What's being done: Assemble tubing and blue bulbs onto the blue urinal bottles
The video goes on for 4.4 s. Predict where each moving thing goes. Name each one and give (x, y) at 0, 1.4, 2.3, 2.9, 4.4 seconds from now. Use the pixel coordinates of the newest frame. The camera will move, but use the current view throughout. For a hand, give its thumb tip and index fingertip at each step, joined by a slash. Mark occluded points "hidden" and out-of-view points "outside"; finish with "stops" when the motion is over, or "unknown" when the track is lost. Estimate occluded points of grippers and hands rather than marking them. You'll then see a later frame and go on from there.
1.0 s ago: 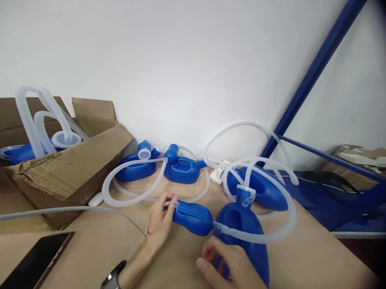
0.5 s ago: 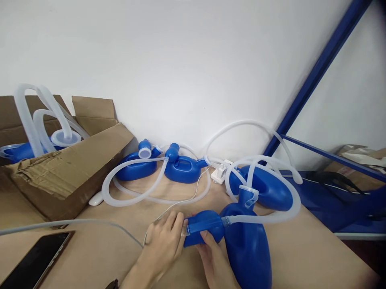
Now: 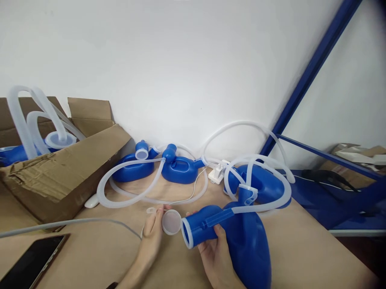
blue bulb with handle: (205, 225) (200, 226) (176, 224) (170, 223) (190, 238)
translucent lid with strap: (171, 222) (174, 234) (180, 236) stops
left hand: (162, 207)/(168, 209) (175, 225)/(170, 238) (169, 226)/(164, 210) (165, 225)/(159, 215) (180, 249)/(175, 226)
right hand: (208, 220)/(206, 208) (203, 221)/(204, 215) (201, 226)/(193, 220) (202, 221)/(194, 234) (237, 193)/(240, 220)

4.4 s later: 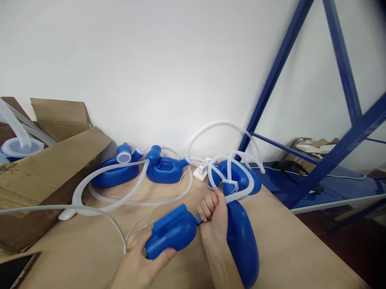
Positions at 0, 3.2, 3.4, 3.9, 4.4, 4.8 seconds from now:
blue bulb with handle: (173, 232) (107, 242) stops
blue urinal bottle: (242, 240) (241, 252) (241, 252) (236, 253) (236, 258) (236, 258)
translucent tube with cap: (247, 172) (244, 165) (244, 164) (238, 163) (233, 160) (234, 161)
white plastic ring: hidden (211, 199) (208, 204) (203, 210) (201, 212) (200, 212)
left hand: (165, 245)/(160, 224) (185, 265)/(192, 255) (206, 227)/(204, 197) (207, 215)/(204, 194) (194, 200)/(198, 203) (180, 192)/(181, 182)
right hand: (214, 186)/(217, 209) (225, 200)/(211, 186) (219, 205)/(205, 190) (213, 212)/(202, 193) (208, 238)/(210, 207) (209, 239)/(209, 212)

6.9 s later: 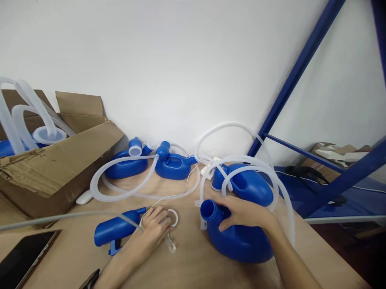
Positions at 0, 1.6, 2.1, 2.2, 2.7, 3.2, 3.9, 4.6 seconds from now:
blue bulb with handle: (118, 228) hidden (168, 209) (161, 202) (171, 217) (172, 225) (171, 232) (184, 218)
white plastic ring: (171, 218) (167, 227) (181, 229) (184, 219) (193, 217) (194, 221) (191, 219) (187, 199)
right hand: (219, 227)/(209, 208) (164, 243)/(163, 229) (168, 230)/(174, 214) (178, 223)/(181, 210) (191, 226)/(187, 202) (180, 232)/(186, 206) (176, 241)/(182, 202) (231, 223)/(225, 208)

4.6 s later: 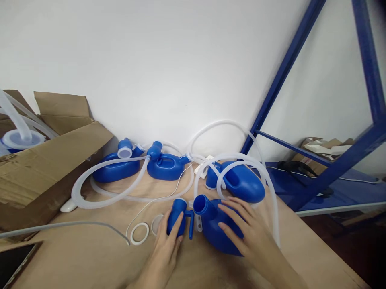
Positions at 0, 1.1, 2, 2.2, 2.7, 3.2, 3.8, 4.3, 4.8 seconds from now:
blue urinal bottle: (229, 227) (231, 227) (231, 228) (232, 228) (230, 229) (231, 231) (231, 229) (231, 225) (237, 225)
translucent lid with strap: (157, 226) (157, 226) (157, 226) (157, 226) (157, 226) (157, 226) (157, 226) (162, 227) (154, 211)
white plastic ring: (139, 233) (184, 268) (200, 204) (201, 204) (201, 207) (201, 206) (201, 204) (200, 201) (202, 197)
left hand: (174, 234)/(183, 214) (177, 280)/(188, 255) (202, 214)/(205, 198) (205, 214)/(205, 198) (207, 174)/(213, 195) (215, 182)/(223, 187) (201, 178)/(219, 185) (162, 225)/(177, 208) (159, 214)/(163, 205)
right hand: (223, 222)/(217, 207) (219, 219)/(217, 199) (217, 223)/(216, 201) (217, 224)/(216, 202) (216, 224)/(215, 202) (216, 227)/(216, 204) (216, 224)/(214, 201) (219, 215)/(218, 197) (164, 262)/(172, 216)

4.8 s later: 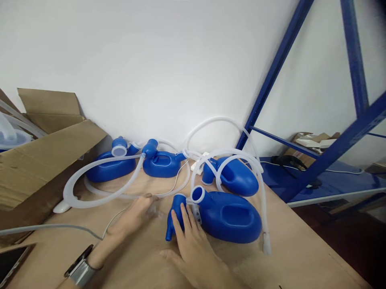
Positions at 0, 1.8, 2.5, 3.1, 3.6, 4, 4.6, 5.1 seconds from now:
blue bulb with handle: (176, 216) (178, 218) (186, 221) (182, 217) (175, 212) (174, 216) (164, 202) (162, 203)
translucent lid with strap: (151, 208) (159, 202) (163, 211) (160, 208) (153, 197) (154, 201) (142, 201) (139, 199)
white plastic ring: (180, 196) (161, 204) (167, 213) hidden hidden hidden (149, 212) hidden
left hand: (156, 210)/(159, 201) (168, 200)/(170, 185) (175, 228)/(171, 187) (182, 189)/(177, 200) (175, 188)/(167, 197) (172, 187)/(166, 206) (162, 184)/(153, 202) (159, 186)/(151, 197)
right hand: (161, 256)/(169, 212) (174, 237)/(184, 202) (192, 245)/(189, 203) (190, 235)/(187, 203) (194, 220)/(200, 186) (172, 194)/(169, 185) (163, 187)/(158, 177) (164, 192)/(154, 183)

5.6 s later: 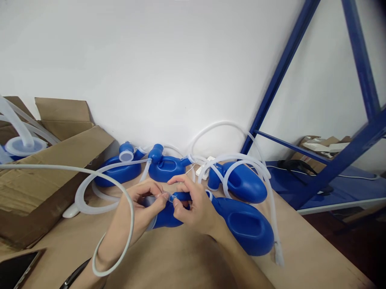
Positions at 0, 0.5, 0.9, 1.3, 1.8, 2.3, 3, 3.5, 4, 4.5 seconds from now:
blue bulb with handle: (168, 213) (166, 213) (175, 206) (163, 188) (163, 234) (158, 231) (165, 224) stops
blue urinal bottle: (242, 226) (242, 226) (242, 226) (242, 226) (239, 227) (236, 227) (236, 226) (235, 226) (235, 230) (234, 233)
translucent lid with strap: (151, 208) (151, 207) (155, 203) (137, 188) (157, 214) hidden hidden hidden hidden hidden
white plastic ring: hidden hidden (158, 204) (139, 188) hidden hidden hidden hidden hidden hidden
left hand: (167, 191)/(159, 205) (168, 192)/(164, 201) (174, 213)/(175, 182) (161, 188)/(152, 171) (165, 226)/(172, 203) (168, 207)/(175, 197) (197, 203)/(197, 199) (192, 176)/(192, 178) (208, 198)/(207, 190) (206, 203)/(206, 191)
right hand: (175, 202)/(168, 187) (175, 202)/(177, 193) (177, 182)/(178, 185) (197, 179)/(191, 165) (229, 216)/(224, 197) (230, 217)/(226, 203) (230, 213)/(229, 205) stops

